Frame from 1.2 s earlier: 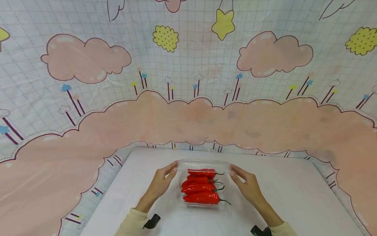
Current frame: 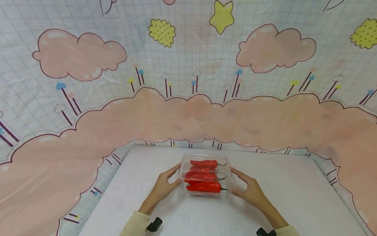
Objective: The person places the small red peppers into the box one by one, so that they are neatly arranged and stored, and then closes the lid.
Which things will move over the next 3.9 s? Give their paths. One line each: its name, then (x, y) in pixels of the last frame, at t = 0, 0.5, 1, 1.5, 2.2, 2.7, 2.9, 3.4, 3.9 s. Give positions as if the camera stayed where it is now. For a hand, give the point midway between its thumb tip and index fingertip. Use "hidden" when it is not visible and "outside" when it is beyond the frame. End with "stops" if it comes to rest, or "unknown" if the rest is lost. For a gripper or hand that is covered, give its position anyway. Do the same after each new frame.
left hand: (178, 171) (178, 173) (178, 175) (178, 177) (178, 179) (178, 180) (178, 179) (176, 179) (176, 183)
right hand: (226, 179) (227, 184) (228, 184) (227, 185) (227, 185) stops

